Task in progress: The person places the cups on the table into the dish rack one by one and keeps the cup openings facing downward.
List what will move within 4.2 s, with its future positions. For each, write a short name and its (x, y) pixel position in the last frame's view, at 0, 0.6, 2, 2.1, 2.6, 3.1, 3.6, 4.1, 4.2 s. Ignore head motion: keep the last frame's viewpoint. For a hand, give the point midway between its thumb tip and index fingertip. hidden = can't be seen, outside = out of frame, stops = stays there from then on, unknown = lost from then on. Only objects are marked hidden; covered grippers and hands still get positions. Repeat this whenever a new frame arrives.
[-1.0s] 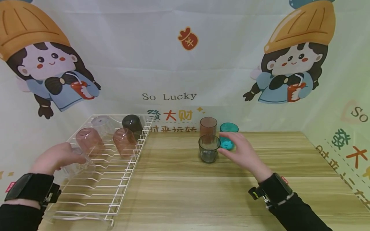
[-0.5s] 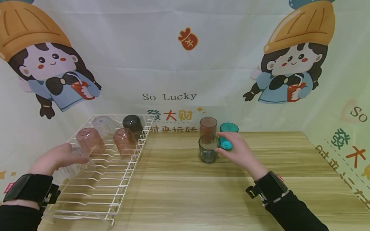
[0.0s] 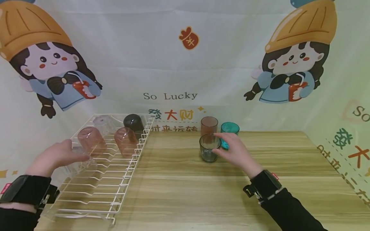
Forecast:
left hand: (85, 147) (85, 145) (105, 129) (108, 130) (121, 132) (129, 132) (141, 135) (150, 135) (151, 135)
right hand: (207, 140) (206, 141) (202, 146) (202, 146) (200, 147) (200, 147) (201, 147) (204, 148) (204, 147)

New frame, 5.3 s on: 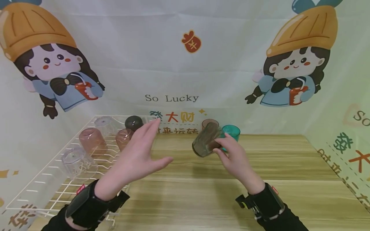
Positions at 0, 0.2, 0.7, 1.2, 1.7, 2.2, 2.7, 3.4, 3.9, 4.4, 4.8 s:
smoky gray faceted cup: (207, 140) (208, 137) (208, 134) (207, 130) (202, 131) (199, 132) (199, 133) (195, 136) (187, 134) (175, 130) (165, 127)
left hand: (163, 136) (165, 136) (168, 133) (171, 133) (179, 133) (184, 134) (185, 137) (181, 139) (174, 136) (163, 133) (153, 130)
right hand: (207, 145) (208, 143) (210, 142) (210, 139) (207, 137) (204, 140) (204, 142) (204, 140) (205, 140) (207, 140) (210, 140)

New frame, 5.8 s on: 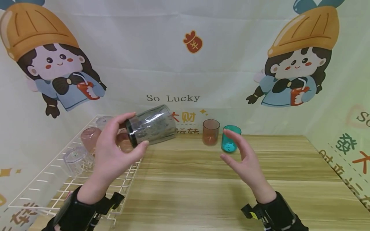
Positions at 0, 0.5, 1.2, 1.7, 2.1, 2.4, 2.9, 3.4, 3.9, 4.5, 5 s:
smoky gray faceted cup: (151, 126) (145, 125) (136, 127) (128, 131) (121, 134) (117, 138) (114, 143) (114, 147) (114, 152) (115, 158) (117, 160)
left hand: (140, 128) (135, 128) (129, 129) (124, 132) (118, 134) (115, 135) (113, 140) (111, 143) (111, 146) (115, 151) (118, 153)
right hand: (216, 141) (217, 142) (219, 146) (221, 148) unknown

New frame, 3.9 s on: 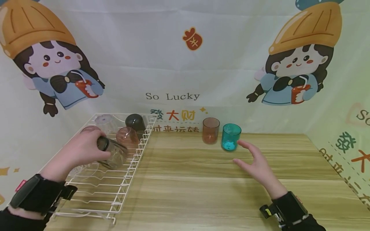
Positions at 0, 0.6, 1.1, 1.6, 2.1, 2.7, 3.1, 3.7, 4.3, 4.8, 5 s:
smoky gray faceted cup: (112, 153) (113, 159) (116, 160) stops
left hand: (110, 145) (114, 150) (118, 152) (119, 155) (121, 155) (126, 142) (133, 137) (146, 139) (160, 145) (170, 148) (174, 150)
right hand: (228, 147) (229, 145) (231, 135) (231, 131) (230, 131) (229, 133) (228, 135) (226, 137) (222, 137) (221, 135) (220, 135)

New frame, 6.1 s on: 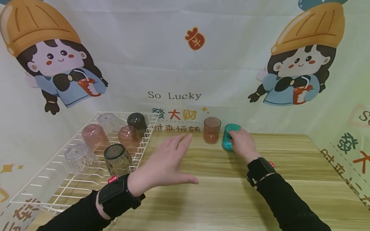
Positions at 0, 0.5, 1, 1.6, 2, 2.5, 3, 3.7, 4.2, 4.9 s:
teal translucent cup: (231, 137) (232, 138) (229, 135) (228, 132) (229, 130) (226, 131) (220, 134) (218, 138) (215, 141) (210, 143)
left hand: (190, 154) (198, 157) (202, 154) (202, 147) (200, 141) (200, 135) (200, 136) (201, 137) (198, 139) (192, 139)
right hand: (222, 136) (225, 138) (224, 136) (226, 136) (229, 137) (228, 137) (225, 140) (223, 145) (221, 147) (226, 149)

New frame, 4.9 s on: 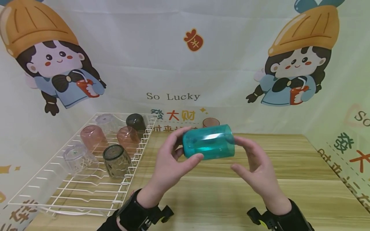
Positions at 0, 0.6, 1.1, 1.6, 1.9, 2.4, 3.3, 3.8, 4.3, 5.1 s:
teal translucent cup: (209, 142) (194, 142) (183, 142) (167, 143) (159, 145) (147, 146) (123, 153) (112, 159) (95, 167) (76, 178)
left hand: (191, 139) (178, 139) (168, 139) (153, 140) (147, 141) (136, 142) (115, 147) (103, 151) (91, 156) (76, 163)
right hand: (225, 148) (232, 149) (239, 151) (243, 154) (243, 156) (242, 159) (244, 162) (246, 164) (245, 163) (243, 162)

